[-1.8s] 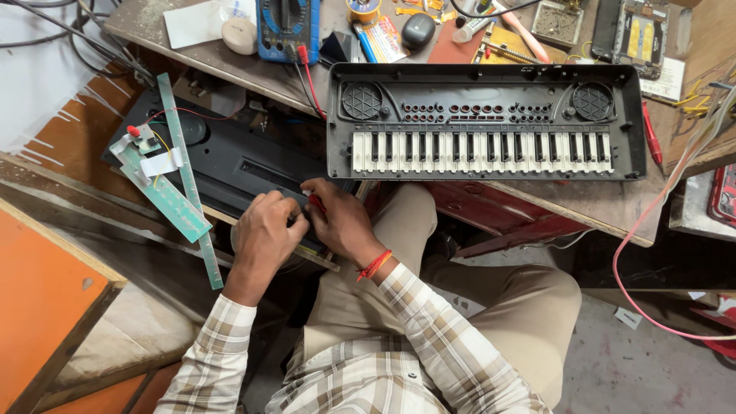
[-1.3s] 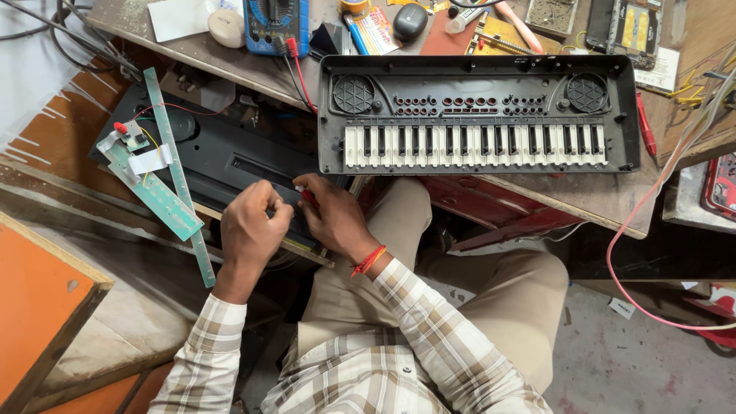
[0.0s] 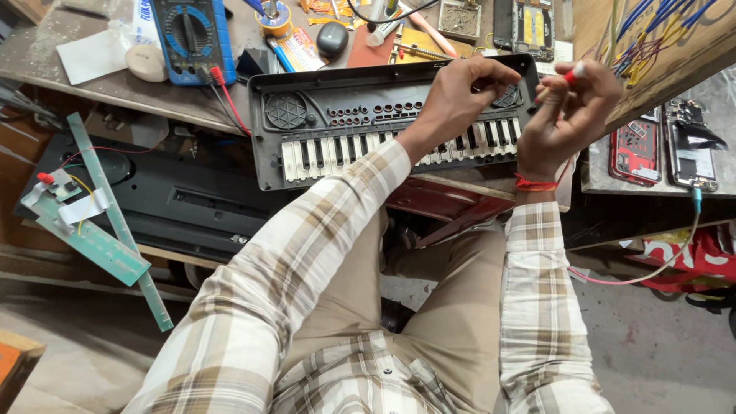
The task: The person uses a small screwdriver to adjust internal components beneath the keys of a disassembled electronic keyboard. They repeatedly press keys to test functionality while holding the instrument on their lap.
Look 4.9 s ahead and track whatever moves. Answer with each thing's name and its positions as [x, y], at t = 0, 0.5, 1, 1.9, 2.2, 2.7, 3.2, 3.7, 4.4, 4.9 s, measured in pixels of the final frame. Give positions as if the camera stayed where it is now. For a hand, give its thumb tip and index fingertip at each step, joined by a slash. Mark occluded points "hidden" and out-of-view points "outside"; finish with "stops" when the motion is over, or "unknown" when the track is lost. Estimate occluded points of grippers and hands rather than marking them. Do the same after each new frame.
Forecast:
small red screwdriver with white cap: [567, 77] [578, 88] [573, 89] [562, 90] [561, 92] [565, 92] [565, 92] [573, 91] [565, 90] [559, 88]
left hand: [515, 79]/[531, 66] [529, 89]/[546, 79] [523, 92]/[536, 78] [514, 106]/[525, 83] [515, 102]/[527, 83] [512, 105]/[530, 79] [508, 108]/[529, 83] [507, 110]/[529, 66] [501, 106]/[530, 41] [500, 109]/[530, 40]
right hand: [563, 69]/[587, 60] [590, 79]/[616, 78] [583, 76]/[610, 73] [564, 83]/[590, 80] [563, 85]/[591, 82] [566, 85]/[589, 83] [564, 85]/[591, 84] [578, 86]/[598, 86] [573, 81]/[598, 78] [565, 79]/[590, 76]

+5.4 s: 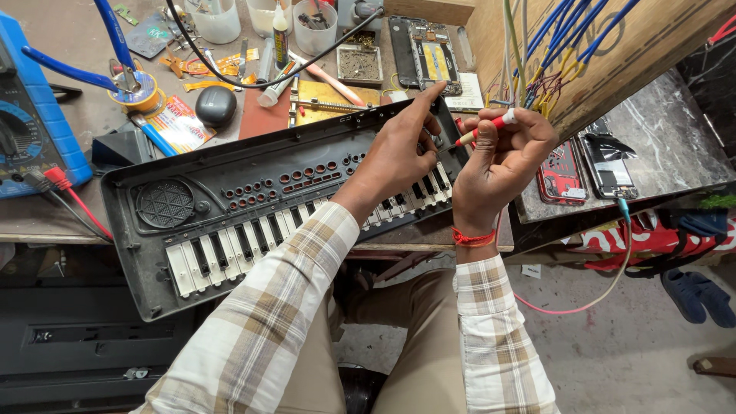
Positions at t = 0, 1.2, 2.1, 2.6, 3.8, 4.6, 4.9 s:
small red screwdriver with white cap: [483, 129] [478, 130] [463, 128] stops
left hand: [427, 152]/[441, 79] [428, 150]/[440, 79] [430, 147]/[438, 76] [427, 148]/[437, 76] [421, 132]/[432, 77] stops
right hand: [487, 119]/[513, 112] [479, 120]/[509, 113] [463, 122]/[492, 115] [455, 122]/[490, 116] [459, 125]/[490, 120] stops

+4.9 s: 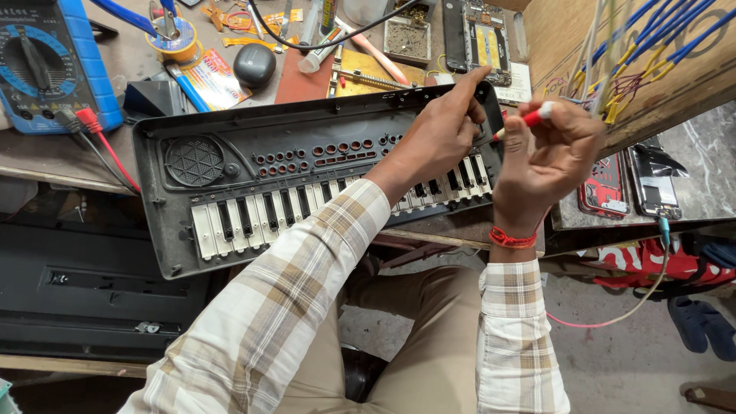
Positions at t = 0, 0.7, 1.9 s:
left hand: [466, 123]/[486, 65] [466, 123]/[486, 64] [442, 90]/[458, 32]
right hand: [516, 113]/[551, 118] [513, 111]/[552, 116] [532, 121]/[559, 122]

